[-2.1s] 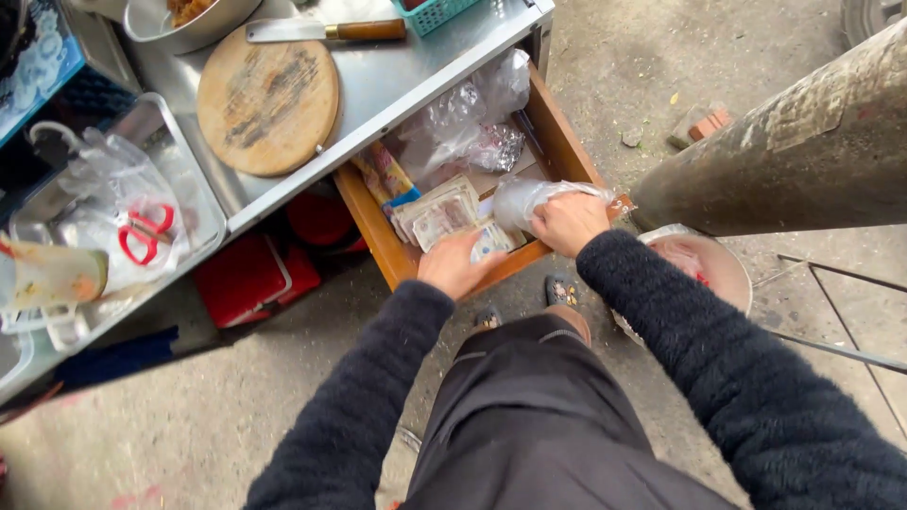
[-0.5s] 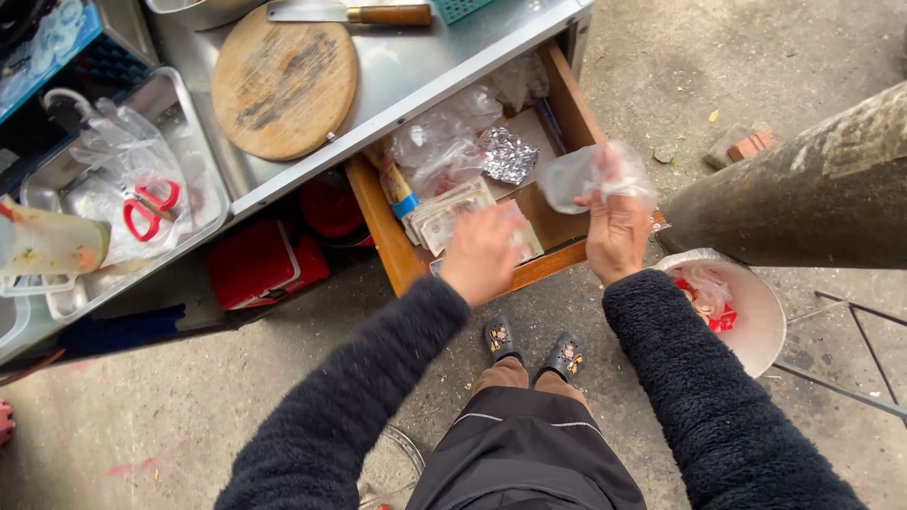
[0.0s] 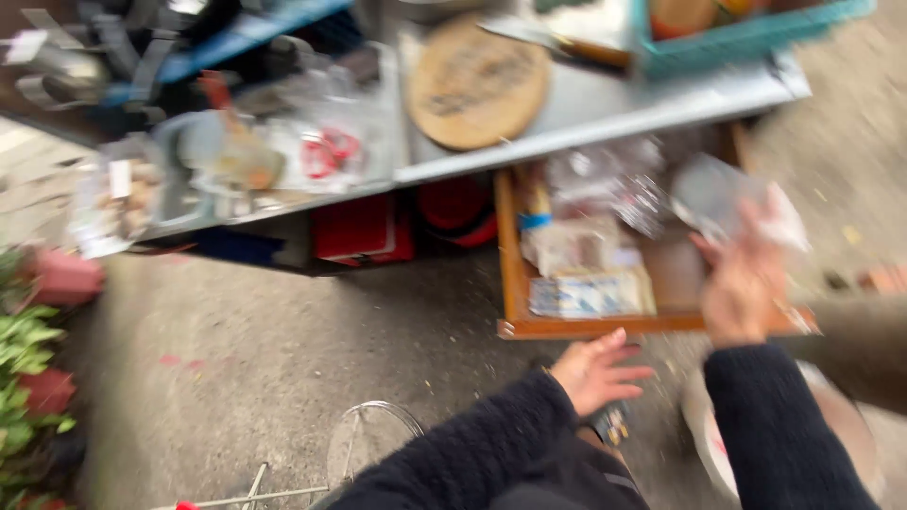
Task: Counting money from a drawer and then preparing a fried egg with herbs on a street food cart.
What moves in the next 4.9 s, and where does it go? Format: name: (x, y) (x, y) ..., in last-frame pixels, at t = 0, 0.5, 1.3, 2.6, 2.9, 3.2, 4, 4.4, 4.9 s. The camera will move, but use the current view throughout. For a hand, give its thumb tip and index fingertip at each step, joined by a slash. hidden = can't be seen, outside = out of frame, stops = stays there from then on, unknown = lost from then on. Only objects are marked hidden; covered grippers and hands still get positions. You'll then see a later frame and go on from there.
wooden drawer: (638, 241) (615, 220) (614, 202) stops
clear plastic bag of small cups: (730, 203) (693, 182) (705, 171) stops
small clear plastic lid: hidden (642, 307) (642, 307) (607, 284) (613, 279) (604, 278) (578, 300) (543, 327) hidden
small clear plastic lid: hidden hidden (688, 296) (663, 295) (659, 299) (664, 287) hidden hidden hidden
left hand: (622, 333)/(631, 340) (601, 253)/(614, 247) (580, 332)/(574, 329) (607, 287)/(607, 286) (616, 282)/(617, 282) (598, 280)/(600, 276) (590, 330)/(600, 332) (580, 311)/(589, 325) (696, 227)/(726, 192)
right hand: (735, 234)/(746, 203) (701, 177)/(729, 139) (689, 335)/(691, 337) (657, 298)/(676, 293) (669, 296)/(671, 299) (674, 293)/(680, 287) (587, 339)/(592, 336) (561, 361)/(566, 330) (759, 212)/(774, 200)

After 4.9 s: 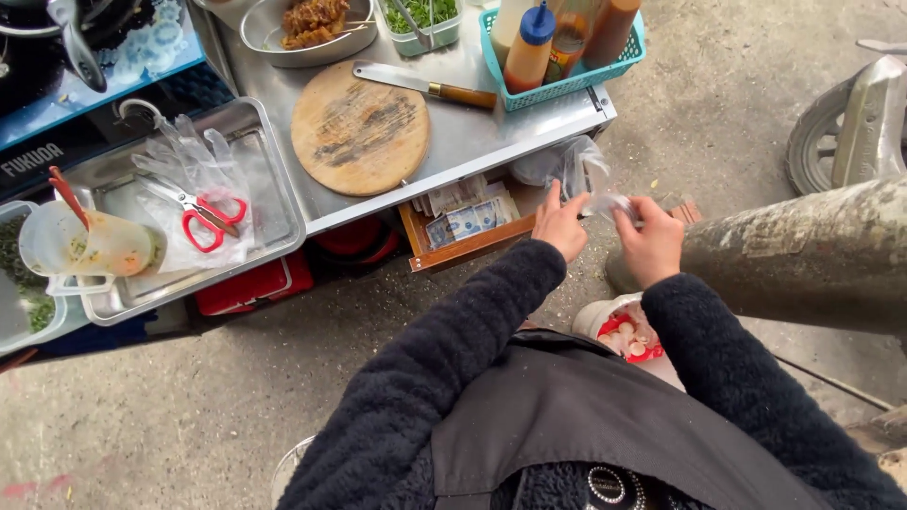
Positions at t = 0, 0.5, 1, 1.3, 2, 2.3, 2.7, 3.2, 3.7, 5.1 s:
clear plastic bag of small cups: (570, 173) (560, 175) (545, 181) (557, 185) (578, 153) (552, 166) (545, 172) (536, 180) stops
folded blue banknote: hidden hidden hidden hidden (651, 166) (633, 165) (612, 164) (588, 164) (494, 201) hidden
left hand: (575, 227)/(589, 195) (581, 236)/(582, 201) (593, 254)/(593, 211) (593, 254)/(591, 213) (571, 174)/(564, 154) (522, 173)/(519, 167) (480, 219)/(474, 206) (484, 221)/(481, 210) (499, 213)/(491, 218) (479, 203)/(481, 208)
right hand: (616, 211)/(623, 200) (587, 185)/(590, 186) (550, 175)/(555, 164) (553, 193)/(556, 165) (655, 190)/(652, 189) (547, 181)/(554, 179) (525, 162)/(531, 153) (593, 185)/(593, 173) (539, 191)/(543, 187) (459, 207)/(462, 206)

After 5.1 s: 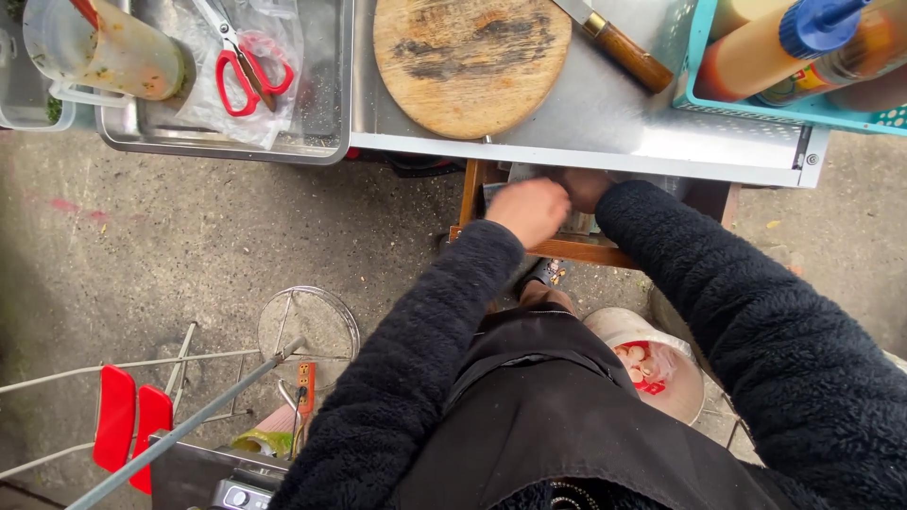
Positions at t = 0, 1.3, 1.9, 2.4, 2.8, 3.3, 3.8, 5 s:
wooden drawer: (588, 224) (588, 224) (507, 191) hidden hidden hidden hidden hidden
plastic measuring jug: (106, 51) (106, 51) (112, 44) (169, 43) outside outside outside outside
pair of red chopsticks: (85, 13) (85, 13) (85, 13) (78, 3) outside outside outside outside
left hand: (562, 204)/(562, 205) (345, 286)/(347, 265) (60, 153)/(31, 124) (94, 91)/(107, 89) outside outside outside outside
right hand: (538, 185)/(542, 180) (520, 274)/(519, 275) (469, 216)/(471, 223) outside outside outside outside outside

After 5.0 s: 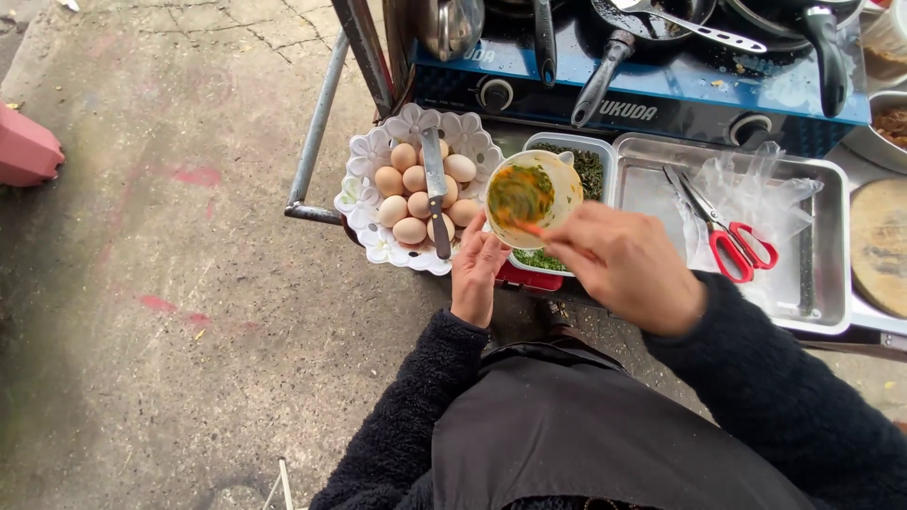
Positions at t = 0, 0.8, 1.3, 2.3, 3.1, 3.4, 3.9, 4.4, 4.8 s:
plastic measuring jug: (533, 200) (548, 195) (597, 207) (682, 234) (665, 192) (681, 215) (666, 194) (605, 132) (583, 79)
pair of red chopsticks: (539, 231) (579, 185) (650, 214) (775, 285) (745, 274) (733, 270) (716, 241) (682, 133) (640, 87)
left hand: (494, 236)/(507, 247) (514, 225)/(526, 233) (577, 229)/(586, 243) (693, 276)/(690, 253) (657, 222)/(665, 209) (659, 228)/(664, 227) (619, 191)/(614, 208) (550, 142)/(558, 155) (523, 88)/(530, 100)
right hand: (550, 244)/(546, 241) (597, 208)/(596, 199) (675, 240)/(676, 237) (828, 338)/(819, 341) (786, 276)/(782, 278) (767, 269)/(764, 266) (722, 227)/(708, 198) (690, 99)/(693, 94) (631, 82)/(638, 81)

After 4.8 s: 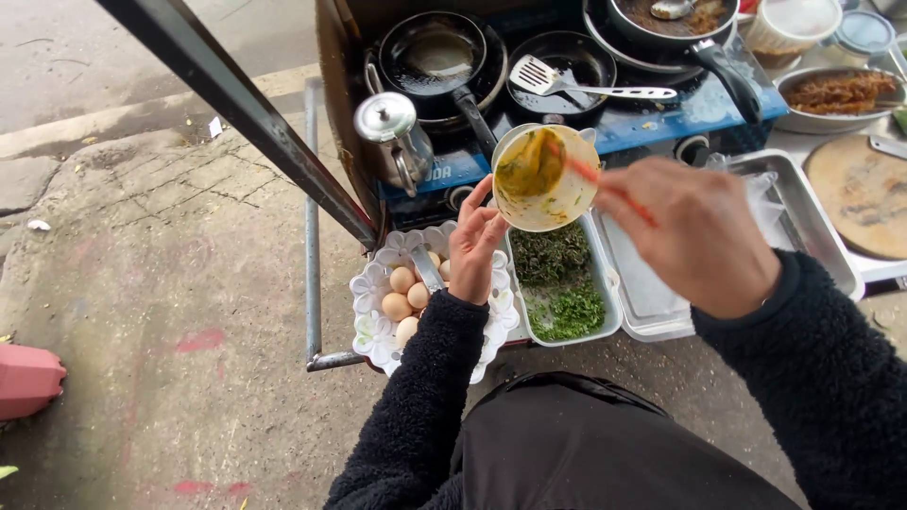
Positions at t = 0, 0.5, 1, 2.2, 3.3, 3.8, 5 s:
plastic measuring jug: (544, 177) (525, 118) (501, 21) outside outside outside outside
pair of red chopsticks: (602, 186) (594, 108) (571, 9) outside (527, 6) (489, 6) outside
left hand: (505, 218)/(513, 223) (490, 159)/(498, 163) (468, 68)/(478, 74) (427, 26)/(415, 30) (421, 23)/(422, 35) (408, 11)/(398, 11) (414, 7)/(406, 1)
right hand: (602, 203)/(606, 198) (588, 115)/(584, 109) (567, 16)/(562, 12) outside outside (508, 16)/(498, 3) outside

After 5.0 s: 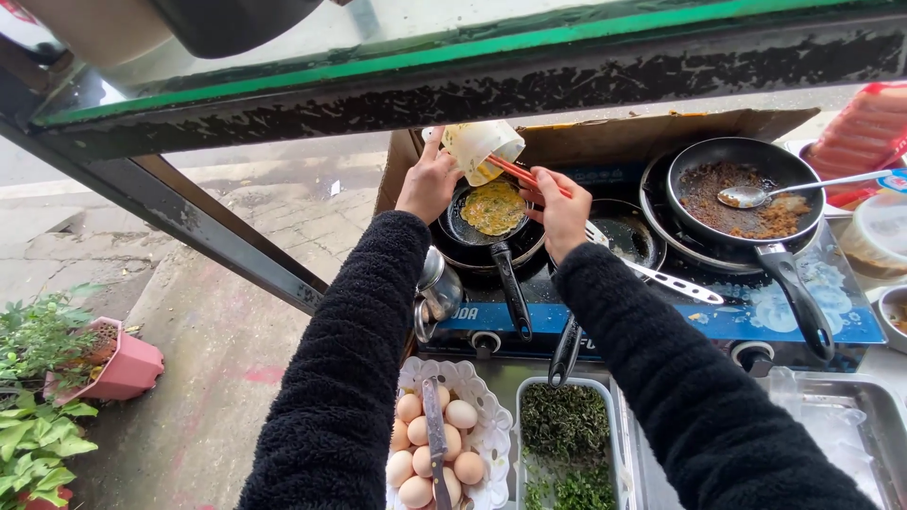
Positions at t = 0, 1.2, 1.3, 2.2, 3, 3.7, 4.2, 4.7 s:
plastic measuring jug: (479, 146) (460, 148) (459, 150) (561, 156) (606, 160) (593, 161) stops
pair of red chopsticks: (527, 176) (520, 195) (528, 198) (551, 233) (555, 234) (542, 203) (533, 204) (522, 206)
left hand: (462, 172)/(456, 166) (454, 180)/(447, 181) (452, 179)/(445, 181) (527, 157)/(527, 167) (590, 166)/(572, 158) (544, 301)/(531, 282) (542, 302)/(527, 286) (527, 322)/(519, 309)
right hand: (540, 170)/(533, 167) (536, 198)/(530, 191) (545, 198)/(539, 193) (583, 230)/(574, 231) (575, 234)/(570, 235) (568, 196)/(564, 198) (550, 199)/(550, 198) (539, 202)/(538, 202)

